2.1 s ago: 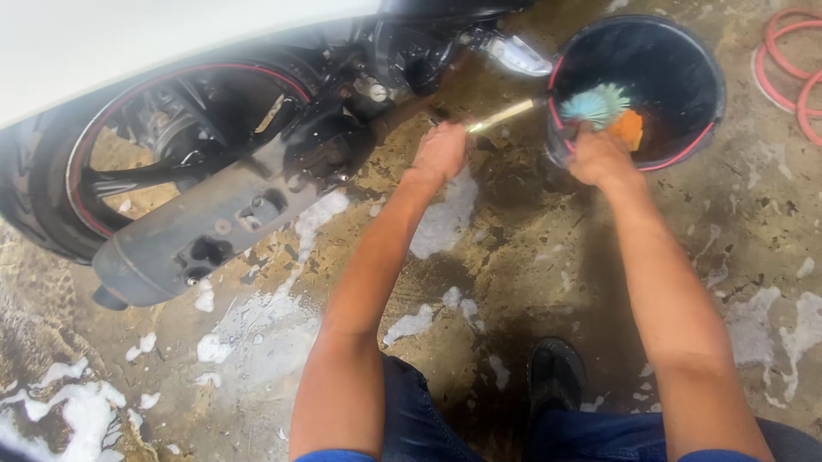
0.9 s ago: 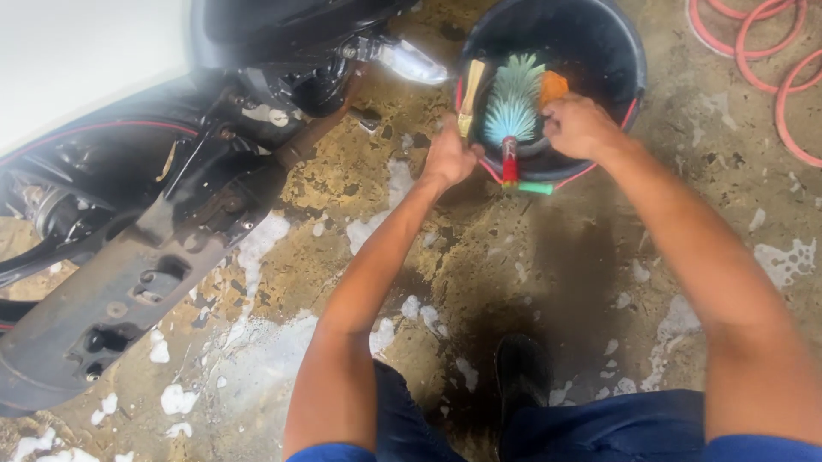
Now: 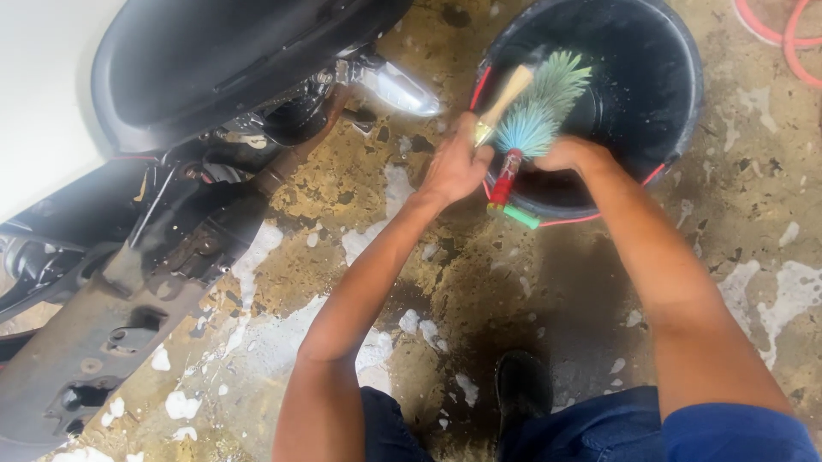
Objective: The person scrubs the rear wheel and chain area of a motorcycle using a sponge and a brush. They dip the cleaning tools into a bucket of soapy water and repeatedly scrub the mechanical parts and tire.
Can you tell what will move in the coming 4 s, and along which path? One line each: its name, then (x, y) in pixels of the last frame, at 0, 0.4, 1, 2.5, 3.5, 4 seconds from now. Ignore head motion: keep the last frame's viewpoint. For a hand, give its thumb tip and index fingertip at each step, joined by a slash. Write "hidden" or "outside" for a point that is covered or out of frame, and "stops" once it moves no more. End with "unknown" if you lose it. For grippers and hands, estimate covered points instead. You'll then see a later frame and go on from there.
black bucket with red handle: (588, 105) (591, 112) (609, 122) (452, 224) stops
orange sponge mitt: (572, 137) (566, 159) (608, 118) (382, 55) (381, 42) outside
left hand: (489, 148)/(484, 131) (487, 149)/(482, 126) (511, 143)/(497, 109) (377, 94)/(374, 76) (240, 160)/(192, 113) (254, 170)/(191, 110)
right hand: (529, 157)/(541, 148) (552, 166)/(574, 157) (641, 90)/(623, 84) (381, 106)/(399, 30) (376, 48)/outside outside

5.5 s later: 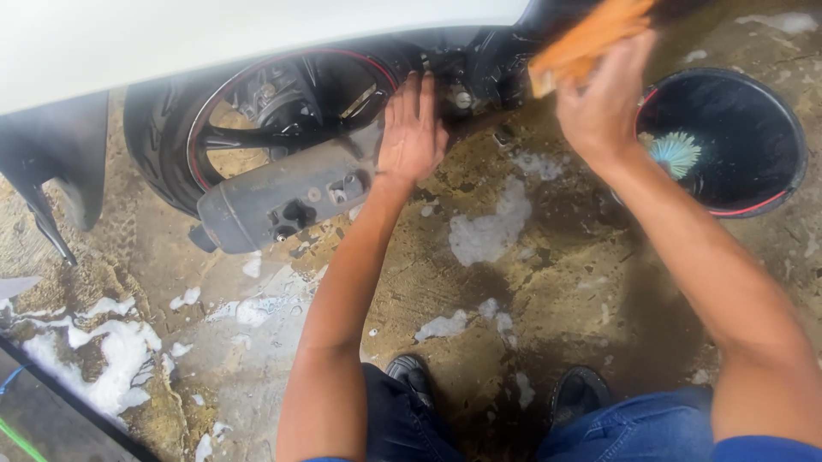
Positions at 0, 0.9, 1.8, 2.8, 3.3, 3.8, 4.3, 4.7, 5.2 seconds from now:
orange sponge mitt: (588, 45) (497, 57) (380, 40) (447, 35) (453, 52) (439, 48) (425, 43) (426, 74) (419, 88)
left hand: (439, 124)/(424, 72) (426, 126)/(412, 78) (403, 40)/(401, 40) (471, 44)/(481, 31) (453, 44)/(437, 43) (408, 38)/(405, 36) (410, 54)/(408, 26) (418, 86)/(422, 64) (400, 112)/(406, 86)
right hand: (564, 52)/(589, 41) (523, 57)/(487, 31) (526, 56)/outside (537, 57)/outside (544, 55)/outside (550, 58)/(550, 0) (559, 55)/outside (561, 60)/outside (539, 72)/(549, 22)

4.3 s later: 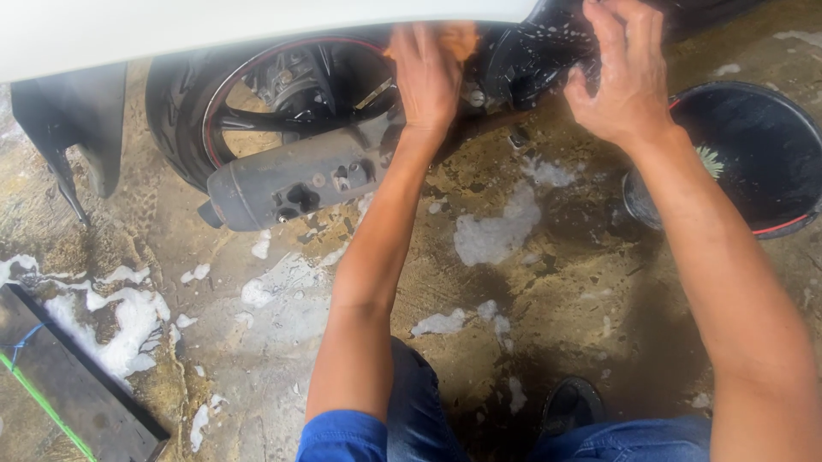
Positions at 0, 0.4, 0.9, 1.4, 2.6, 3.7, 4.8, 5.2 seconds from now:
orange sponge mitt: (447, 41) (446, 72) (438, 86) (440, 130) (549, 120) (508, 59) (495, 109) (488, 107)
left hand: (432, 51)/(432, 22) (438, 83)/(444, 62) (417, 108)/(426, 82) (417, 150)/(441, 138) (440, 130)/(434, 74) (434, 138)/(428, 76) (441, 132)/(426, 71) (443, 132)/(427, 72)
right hand: (580, 66)/(586, 6) (582, 71)/(591, 9) (559, 81)/(573, 31) (435, 151)/(427, 109) (571, 107)/(565, 114) (499, 85)/(504, 41) (492, 145)/(496, 112) (472, 128)/(494, 94)

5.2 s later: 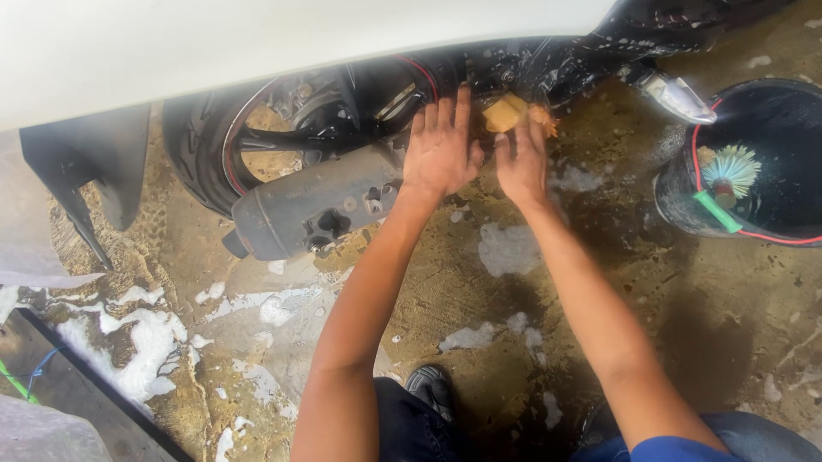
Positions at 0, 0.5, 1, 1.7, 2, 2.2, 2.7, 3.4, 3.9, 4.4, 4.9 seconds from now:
orange sponge mitt: (518, 115) (575, 125) (579, 89) (576, 93) (566, 86) (559, 78) (568, 85) (578, 92) (560, 87) (547, 82) (552, 75)
right hand: (501, 138)/(524, 102) (591, 121)/(595, 122) (562, 119)/(563, 101) (567, 111)/(562, 102) (563, 107)/(561, 91) (544, 111)/(561, 77) (562, 92)/(595, 74) (534, 111)/(545, 85) (515, 121)/(533, 92) (506, 124)/(523, 85) (522, 101)/(531, 89)

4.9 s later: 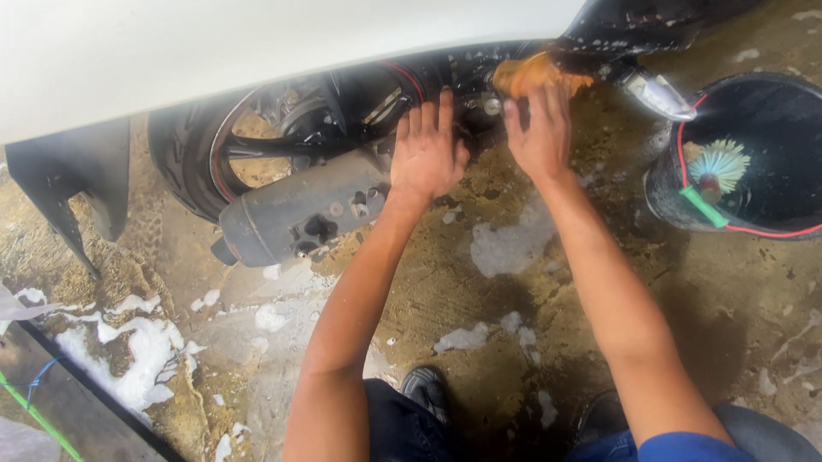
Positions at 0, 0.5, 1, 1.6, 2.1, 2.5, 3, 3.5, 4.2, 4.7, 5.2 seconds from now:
orange sponge mitt: (538, 76) (586, 92) (562, 96) (535, 115) (534, 132) (474, 128) (477, 119) (480, 113) (487, 109) (480, 111) (468, 142)
right hand: (510, 102)/(517, 90) (587, 90)/(599, 79) (568, 84)/(569, 75) (538, 109)/(560, 78) (538, 134)/(537, 108) (481, 127)/(484, 130) (475, 118)/(476, 107) (484, 111)/(477, 95) (496, 98)/(497, 90) (480, 130)/(472, 119) (472, 155)/(472, 133)

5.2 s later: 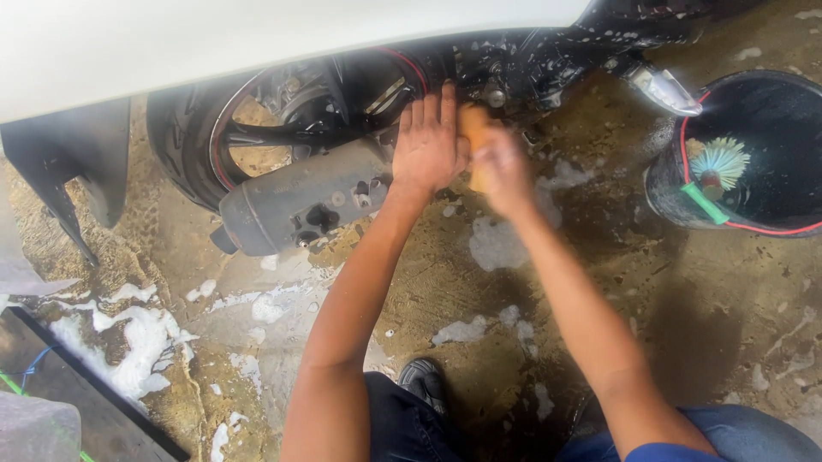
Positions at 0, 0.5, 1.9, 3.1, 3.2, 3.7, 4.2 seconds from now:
black bucket with red handle: (746, 151) (746, 151) (746, 151) (746, 151) (809, 216) (788, 225) (718, 244)
teal bristle brush with red handle: (718, 164) (718, 164) (718, 164) (718, 164) (718, 164) (718, 164) (664, 261)
orange sponge mitt: (475, 139) (510, 122) (529, 140) (688, 215) (679, 226) (667, 242) (667, 242)
left hand: (457, 133)/(441, 83) (460, 142)/(441, 85) (458, 143)/(441, 87) (614, 237)/(663, 208) (639, 236)/(663, 219) (619, 248)/(639, 238) (546, 259)/(546, 262)
right hand: (480, 150)/(480, 129) (510, 143)/(491, 121) (547, 162)/(541, 137) (689, 236)/(695, 239) (687, 244)/(680, 249) (726, 247)/(746, 243) (619, 274)/(615, 230)

